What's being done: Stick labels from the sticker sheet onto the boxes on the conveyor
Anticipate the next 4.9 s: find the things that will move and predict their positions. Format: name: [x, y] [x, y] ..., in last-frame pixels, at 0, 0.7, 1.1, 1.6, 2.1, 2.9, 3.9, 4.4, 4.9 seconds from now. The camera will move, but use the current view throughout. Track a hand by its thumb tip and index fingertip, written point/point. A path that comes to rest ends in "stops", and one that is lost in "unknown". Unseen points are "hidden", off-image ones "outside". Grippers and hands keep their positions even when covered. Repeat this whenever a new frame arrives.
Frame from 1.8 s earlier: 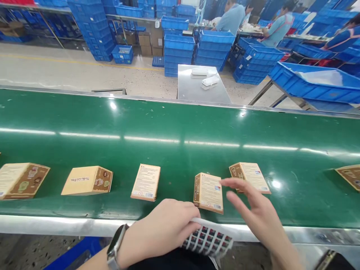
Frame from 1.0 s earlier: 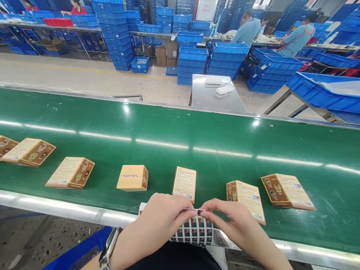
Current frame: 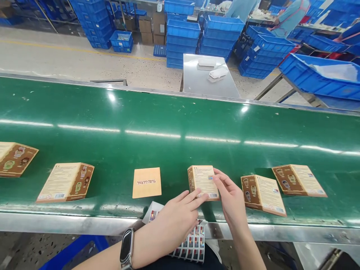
sticker sheet: [188, 240] [154, 265] [125, 235] [111, 231] [110, 228] [93, 238] outside outside outside
tan and brown printed box: [147, 182] [145, 187] [142, 177] [142, 177] [143, 176] [144, 188] stops
left hand: [198, 221]/[194, 222] [146, 265]/[144, 268] [123, 218]/[120, 229] [114, 212]/[107, 224] [118, 212]/[116, 217] [100, 225]/[102, 226] outside [3, 239]/outside outside
right hand: [214, 176]/[212, 179] [149, 203]/[156, 158] [142, 201]/[137, 189] [129, 210]/[124, 206] [155, 170]/[157, 172] [140, 174]/[151, 169] [61, 187]/[68, 188] [54, 189]/[64, 192] outside

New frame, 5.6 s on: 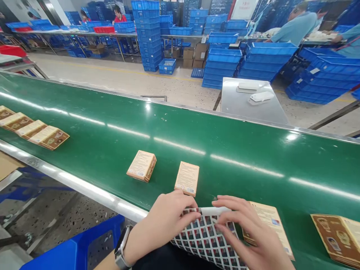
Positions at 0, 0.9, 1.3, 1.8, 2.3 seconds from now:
sticker sheet: [205, 236] [198, 247] [206, 248] [205, 236] [203, 237]
left hand: [198, 216]/[196, 217] [199, 223]/[194, 223] [208, 228]/[203, 227] [199, 215]/[194, 218] [195, 212]/[191, 217]
right hand: [223, 219]/[221, 221] [215, 181]/[215, 184] [228, 178]/[234, 178] [218, 215]/[217, 221] [220, 212]/[215, 215]

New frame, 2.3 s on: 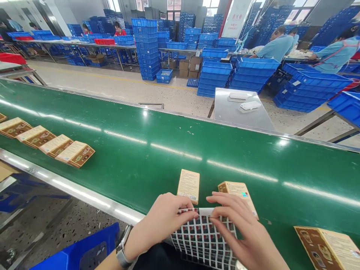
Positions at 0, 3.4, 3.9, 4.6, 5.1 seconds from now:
sticker sheet: [202, 237] hidden hidden [198, 245] [178, 231]

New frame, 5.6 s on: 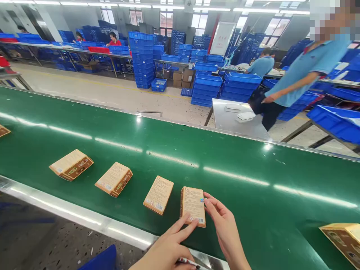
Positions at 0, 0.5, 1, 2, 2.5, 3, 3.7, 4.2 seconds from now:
sticker sheet: [190, 262] outside [266, 269] outside outside [208, 254] [185, 242] hidden
left hand: outside/[197, 269] outside [255, 250]/[253, 251] [229, 266]/outside outside [205, 228]/[201, 241] [180, 219]/[175, 240] [194, 258]/[193, 262]
right hand: [206, 199]/[202, 199] [217, 201]/[216, 206] [284, 217]/[274, 211] [249, 208]/[240, 206] [242, 207]/[242, 212] [223, 233]/[218, 223] [195, 227]/[187, 223] [231, 211]/[226, 208]

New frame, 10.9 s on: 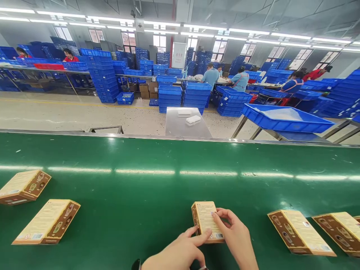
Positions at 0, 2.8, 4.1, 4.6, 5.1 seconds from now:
sticker sheet: hidden [134, 267] hidden hidden [130, 248]
left hand: outside [145, 259]/[147, 259] unknown
right hand: [214, 213]/[218, 216] [166, 203]/[167, 204] unknown

